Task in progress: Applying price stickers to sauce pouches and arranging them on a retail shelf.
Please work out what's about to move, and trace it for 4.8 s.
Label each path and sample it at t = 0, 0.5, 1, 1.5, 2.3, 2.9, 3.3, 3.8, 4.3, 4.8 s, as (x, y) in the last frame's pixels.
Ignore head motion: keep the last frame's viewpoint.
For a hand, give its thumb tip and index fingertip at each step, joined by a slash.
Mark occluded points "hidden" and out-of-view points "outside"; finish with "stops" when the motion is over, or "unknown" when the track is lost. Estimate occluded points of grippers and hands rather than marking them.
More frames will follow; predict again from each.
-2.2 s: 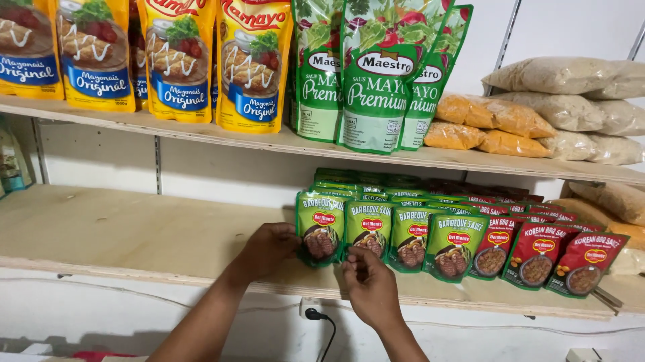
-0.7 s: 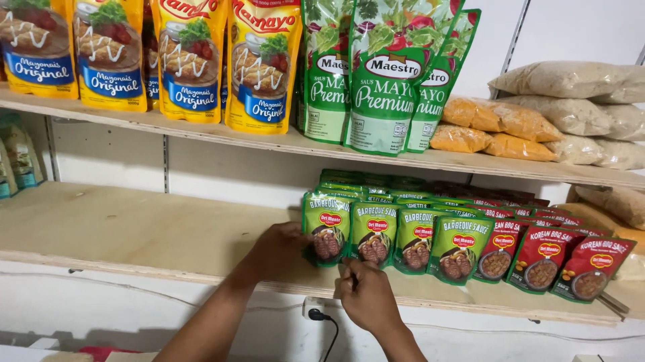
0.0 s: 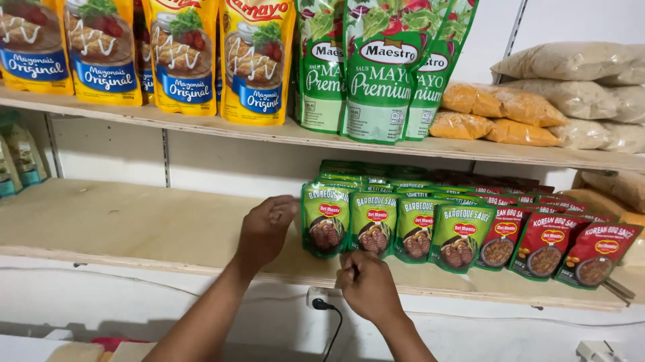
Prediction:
left hand: (292, 206)/(291, 200) outside outside outside outside outside outside outside outside outside
right hand: (349, 271)/(349, 270) (351, 267)/(350, 264) outside outside outside outside outside outside outside outside

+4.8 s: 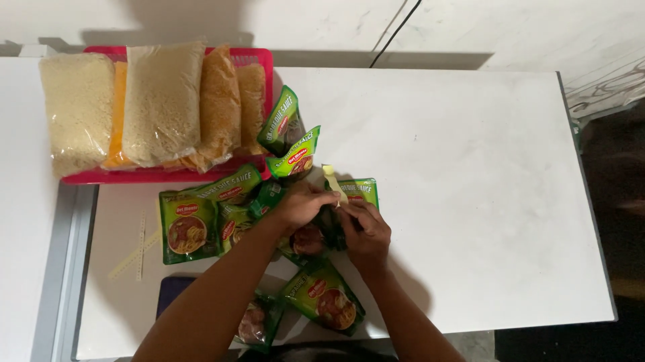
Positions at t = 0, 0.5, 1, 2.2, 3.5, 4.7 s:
green barbeque sauce pouch: (356, 201) (356, 201) (356, 201) (356, 207) (328, 194) (354, 187)
wide yellow sticker strip: (335, 185) (321, 178) (300, 181) (310, 176) hidden hidden
left hand: (335, 195)/(335, 204) (329, 189)/(331, 198) (327, 188)/(326, 200) (334, 202)/(312, 206) (342, 193)/(345, 196) (353, 203)/(356, 195)
right hand: (341, 211)/(344, 203) (364, 202)/(364, 198) (354, 205)/(357, 206) (379, 188)/(372, 193) (345, 222)/(354, 187) (369, 226)/(388, 195)

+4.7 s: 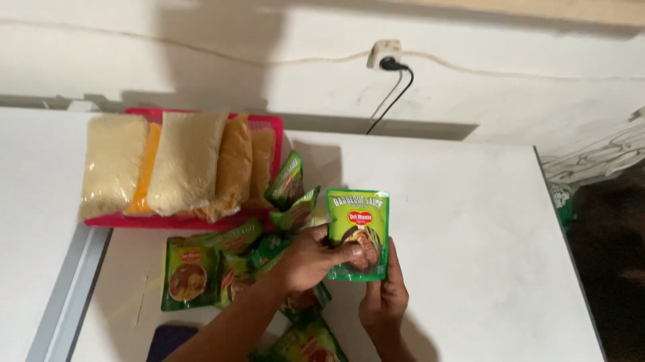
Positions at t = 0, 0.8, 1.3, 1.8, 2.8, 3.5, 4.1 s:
green barbeque sauce pouch: (358, 234) outside outside outside outside outside outside
left hand: (357, 247)/(360, 240) outside outside outside outside (330, 9)/(313, 12) (302, 228)/(299, 219)
right hand: (372, 269)/(389, 241) (381, 36)/outside (345, 36)/(354, 7) (341, 42)/(351, 11) (340, 37)/(352, 6) (353, 19)/outside (331, 172)/(329, 140)

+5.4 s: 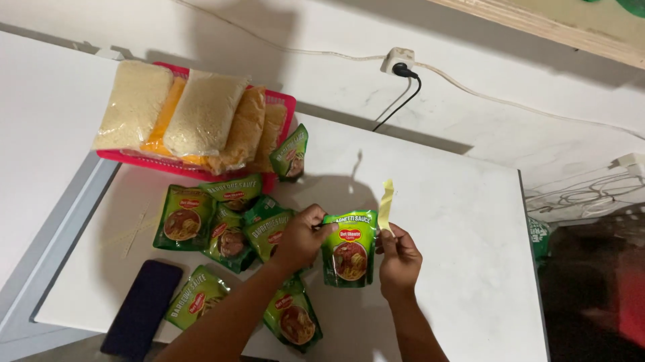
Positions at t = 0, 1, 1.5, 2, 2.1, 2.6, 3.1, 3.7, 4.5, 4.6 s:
green spaghetti sauce pouch: (349, 248) (329, 232) (329, 232) (329, 232) (329, 232) (329, 232) (329, 232) (329, 232) (347, 224) (355, 224)
wide yellow sticker strip: (385, 206) (336, 227) (318, 216) (319, 213) (319, 214) (303, 188) (295, 189) (298, 189) (316, 188) (316, 188)
left hand: (334, 222)/(323, 224) (329, 231)/(331, 239) (329, 235)/(329, 232) (329, 234)/(314, 212) (328, 233)/(314, 213) (303, 211)/(296, 197) (295, 208)/(291, 195) (297, 209)/(291, 196) (335, 222)/(322, 207) (351, 224)/(345, 222)
right hand: (385, 233)/(382, 226) (340, 247)/(340, 235) (338, 244)/(337, 238) (336, 243)/(336, 235) (335, 242)/(336, 235) (335, 222)/(339, 221) (327, 225)/(334, 226) (330, 224)/(346, 212) (374, 207)/(370, 211) (382, 205)/(379, 209)

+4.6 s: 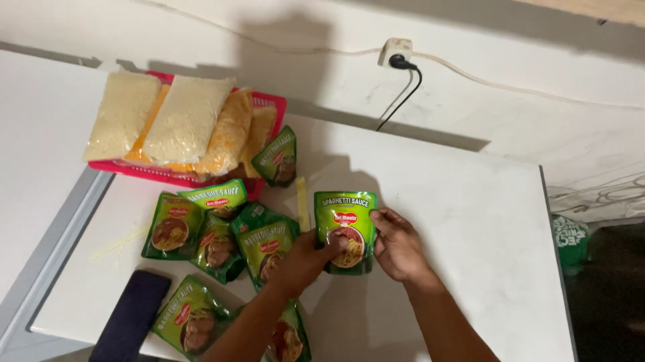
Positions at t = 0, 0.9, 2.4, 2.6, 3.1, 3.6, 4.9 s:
green spaghetti sauce pouch: (345, 232) outside outside outside outside outside outside
left hand: (340, 233)/(337, 230) (427, 13)/(426, 12) outside outside outside outside outside
right hand: (375, 211)/(373, 216) outside outside outside outside outside outside

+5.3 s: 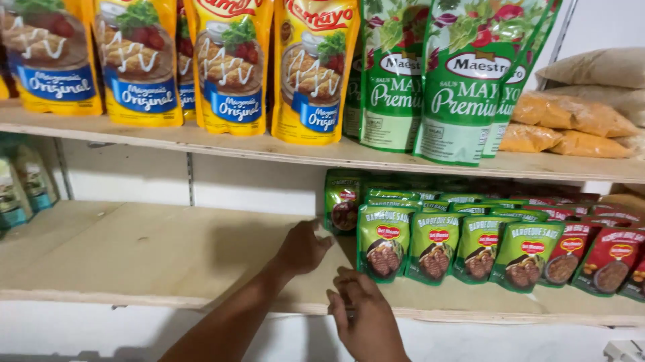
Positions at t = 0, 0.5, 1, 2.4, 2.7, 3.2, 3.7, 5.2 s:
left hand: (326, 238)/(309, 222) outside/(289, 355) outside outside outside outside outside outside
right hand: (333, 296)/(335, 287) outside/(302, 348) outside outside outside outside outside outside

